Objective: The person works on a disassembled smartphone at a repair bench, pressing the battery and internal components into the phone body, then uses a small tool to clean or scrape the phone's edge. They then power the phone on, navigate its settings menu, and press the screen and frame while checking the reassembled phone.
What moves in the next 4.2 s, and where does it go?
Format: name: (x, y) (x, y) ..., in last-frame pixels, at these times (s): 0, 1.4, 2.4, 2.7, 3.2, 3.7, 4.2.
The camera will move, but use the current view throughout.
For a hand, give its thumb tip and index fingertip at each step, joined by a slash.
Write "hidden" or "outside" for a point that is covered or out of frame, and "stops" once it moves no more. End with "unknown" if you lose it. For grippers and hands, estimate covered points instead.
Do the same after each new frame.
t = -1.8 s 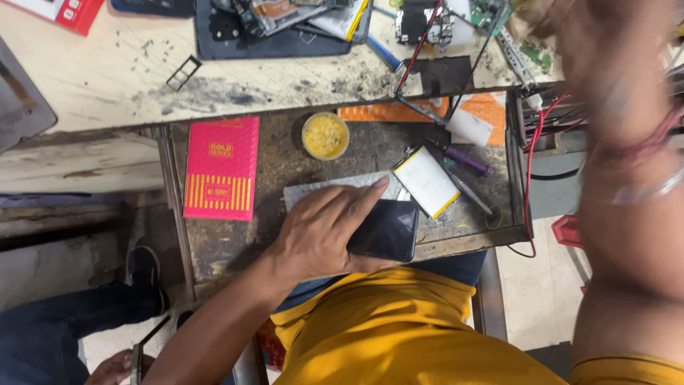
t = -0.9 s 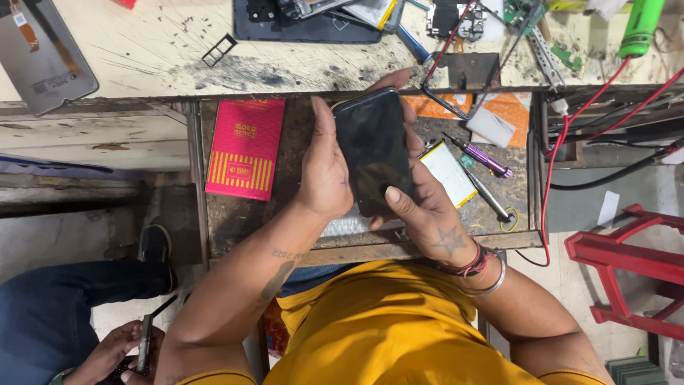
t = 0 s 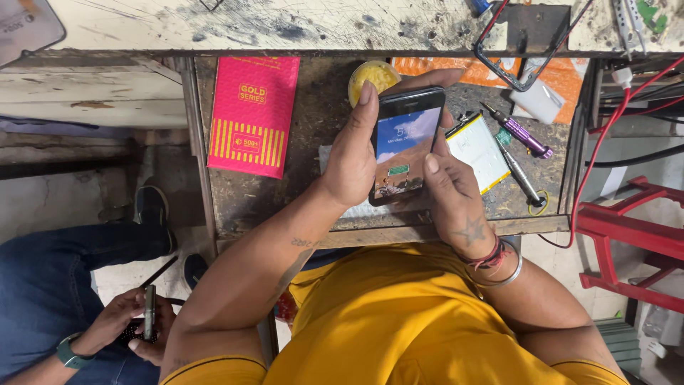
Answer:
black smartphone: (405, 147) (393, 194) (399, 179) stops
left hand: (361, 87)/(439, 81) (362, 151)/(442, 143) (363, 122)/(440, 116) (356, 121)/(437, 118) (361, 117)/(440, 116) stops
right hand: (425, 162)/(398, 158) (389, 226)/(390, 186) (390, 212)/(385, 190) (398, 223)/(392, 182) (389, 227)/(391, 187) (389, 226)/(389, 186) (390, 228)/(390, 177)

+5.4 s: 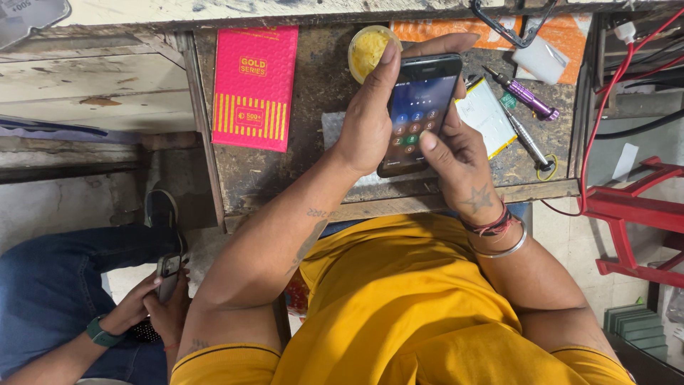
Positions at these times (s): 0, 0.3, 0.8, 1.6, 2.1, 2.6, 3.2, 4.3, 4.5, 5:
left hand: (383, 45)/(458, 47) (387, 51)/(462, 53) (387, 51)/(462, 53) (386, 45)/(464, 48) (380, 38)/(457, 41) (388, 42)/(463, 46) (394, 54)/(466, 55) (387, 50)/(466, 49) (385, 44)/(464, 42) (384, 38)/(461, 34)
right hand: (423, 140)/(416, 102) (438, 120)/(415, 112) (437, 118)/(415, 115) (440, 125)/(421, 97) (423, 155)/(410, 118) (434, 139)/(418, 106) (430, 142)/(417, 111) (438, 148)/(432, 90) (435, 155)/(435, 91) (457, 148)/(473, 113)

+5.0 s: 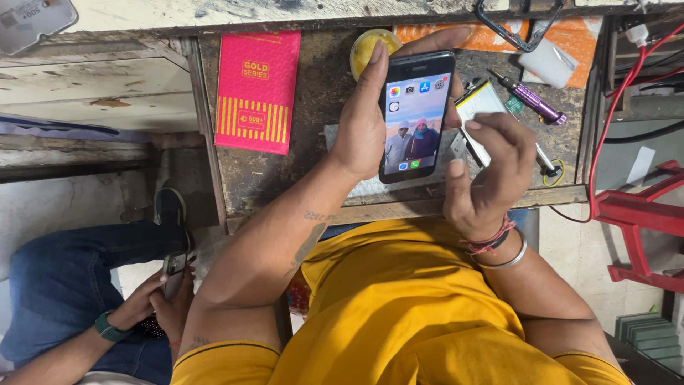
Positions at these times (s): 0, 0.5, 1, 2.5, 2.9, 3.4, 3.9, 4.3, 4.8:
right hand: (450, 157)/(466, 122) (424, 153)/(447, 97) (428, 153)/(447, 96) (418, 189)/(417, 155) (411, 187)/(411, 149) (417, 186)/(419, 147) (421, 173)/(422, 134) (415, 178)/(416, 140) (428, 175)/(433, 139)

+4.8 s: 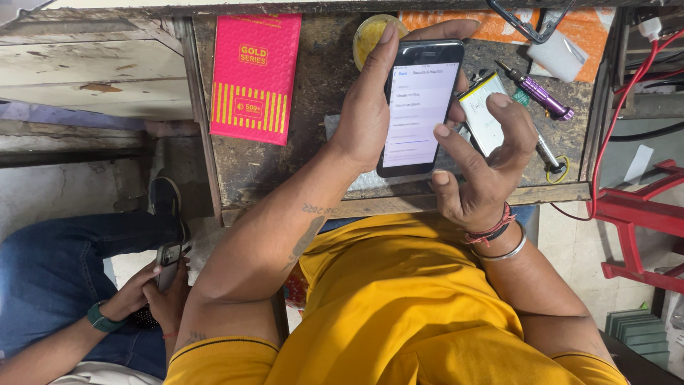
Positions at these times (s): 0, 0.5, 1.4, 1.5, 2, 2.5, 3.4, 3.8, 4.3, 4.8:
black smartphone: (419, 109) (417, 106) (416, 105) (416, 104) (415, 103) (415, 101) (397, 116) (400, 111) stops
left hand: (381, 30)/(461, 35) (376, 27)/(457, 31) (374, 27)/(453, 30) (373, 26)/(453, 27) (370, 24)/(452, 23) (355, 21)/(452, 13) (351, 27)/(402, 43) (350, 26)/(399, 42) (350, 20)/(404, 29) (354, 10)/(398, 36)
right hand: (433, 170)/(439, 132) (437, 174)/(432, 146) (414, 172)/(410, 145) (425, 165)/(421, 140) (480, 156)/(471, 131) (474, 135)/(418, 120) (457, 145)/(406, 108) (456, 141)/(405, 109) (455, 150)/(405, 101) (461, 141)/(409, 99)

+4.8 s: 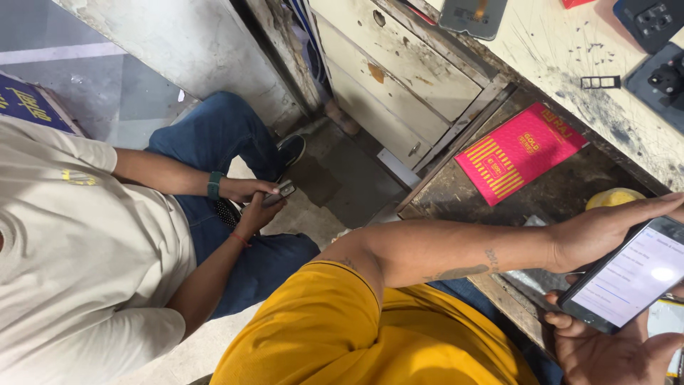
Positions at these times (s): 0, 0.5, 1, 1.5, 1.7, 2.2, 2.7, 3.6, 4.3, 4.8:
black smartphone: (631, 275) (634, 277) (632, 276) (635, 275) (635, 275) (637, 276) (636, 275) (635, 271) (647, 269) (645, 269)
right hand: (683, 338)/(619, 270) outside/(620, 262) outside/(622, 267) outside/(621, 266) outside/(622, 263) outside/(621, 260) (680, 343)/(625, 271) (682, 351)/(674, 316) (630, 330)/(637, 303) (596, 319)/(604, 289)

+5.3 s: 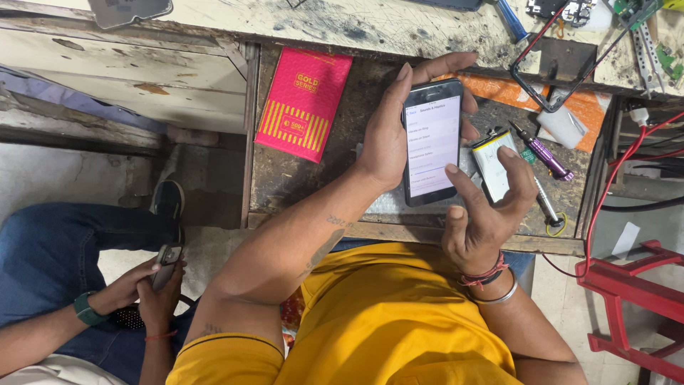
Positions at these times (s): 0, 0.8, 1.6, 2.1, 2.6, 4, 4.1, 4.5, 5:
right hand: (454, 205)/(452, 169) (453, 208)/(451, 170) (441, 214)/(441, 176) (437, 210)/(436, 174) (460, 205)/(460, 168) (437, 210)/(435, 176) (437, 210)/(436, 177) (459, 213)/(458, 175) (446, 213)/(446, 176)

